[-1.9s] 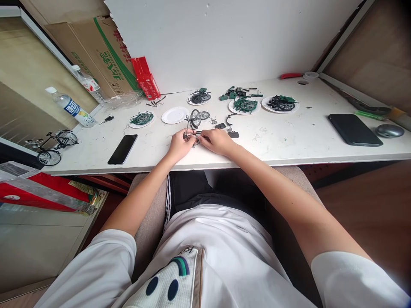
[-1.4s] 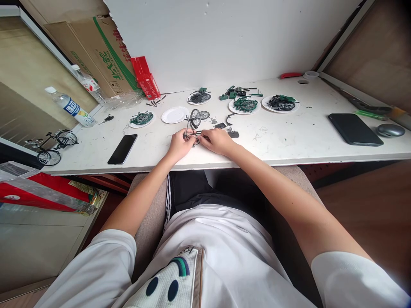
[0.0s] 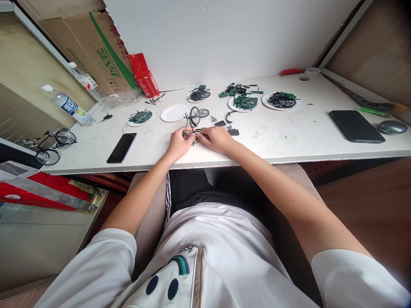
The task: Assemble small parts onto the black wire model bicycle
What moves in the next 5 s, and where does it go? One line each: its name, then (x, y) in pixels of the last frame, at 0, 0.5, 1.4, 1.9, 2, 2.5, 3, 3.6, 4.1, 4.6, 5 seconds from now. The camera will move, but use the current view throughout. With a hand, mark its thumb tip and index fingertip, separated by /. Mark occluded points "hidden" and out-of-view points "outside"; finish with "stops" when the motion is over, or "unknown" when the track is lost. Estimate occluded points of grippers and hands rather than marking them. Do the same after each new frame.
right hand: (199, 136)/(203, 139) (199, 136)/(203, 139) (199, 136)/(202, 138) (199, 136)/(202, 139) (199, 136)/(202, 138) (199, 136)/(203, 139) (201, 135)/(201, 132) (200, 134)/(202, 133) (200, 134)/(202, 134) (198, 133)/(203, 136) (201, 128)/(203, 131)

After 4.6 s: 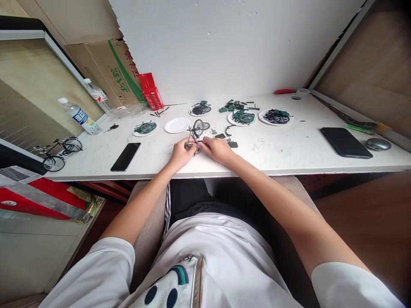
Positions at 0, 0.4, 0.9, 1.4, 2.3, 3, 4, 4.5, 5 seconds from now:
small thin screwdriver: (201, 142) (202, 141) (206, 139) (209, 137) (218, 121) (239, 135) (242, 135) stops
left hand: (196, 146)/(197, 143) (195, 142)/(195, 139) (198, 140)/(196, 138) (200, 142)/(198, 140) (197, 138)/(195, 140) (196, 138)/(191, 138) (191, 135)/(185, 135) (193, 137)/(185, 137) (196, 139)/(189, 143)
right hand: (200, 144)/(204, 147) (202, 140)/(204, 143) (200, 145)/(205, 143) (204, 140)/(212, 140) (217, 122)/(215, 131) (243, 136)/(240, 136) (232, 139)/(228, 140) (212, 133)/(212, 135) (200, 145)/(201, 145)

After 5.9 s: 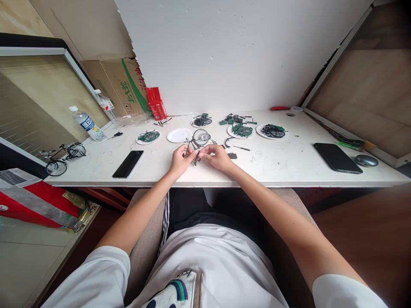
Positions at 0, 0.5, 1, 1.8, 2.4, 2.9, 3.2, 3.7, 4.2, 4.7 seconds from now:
partly assembled black model bicycle: (195, 145) (196, 146) (195, 144) (195, 144) (195, 144) (188, 142) (187, 142) (188, 142) (189, 143) (193, 144)
small black forked bicycle part: (204, 152) (204, 152) (204, 152) (204, 152) (204, 152) (204, 152) (202, 153) (204, 147) (204, 152) (198, 158)
left hand: (198, 150)/(190, 153) (199, 151)/(191, 153) (199, 150)/(190, 151) (196, 148)/(190, 144) (198, 150)/(199, 152) (192, 145)/(194, 146) (192, 145)/(192, 146) (192, 146)/(193, 147) (193, 146)/(194, 147) (198, 148)/(197, 151)
right hand: (198, 154)/(201, 156) (197, 153)/(202, 156) (201, 150)/(200, 151) (200, 151)/(199, 151) (201, 151)/(199, 152) (205, 152)/(200, 150) (205, 154)/(203, 156) (211, 147)/(206, 145) (204, 145)/(204, 144) (198, 153)/(198, 152)

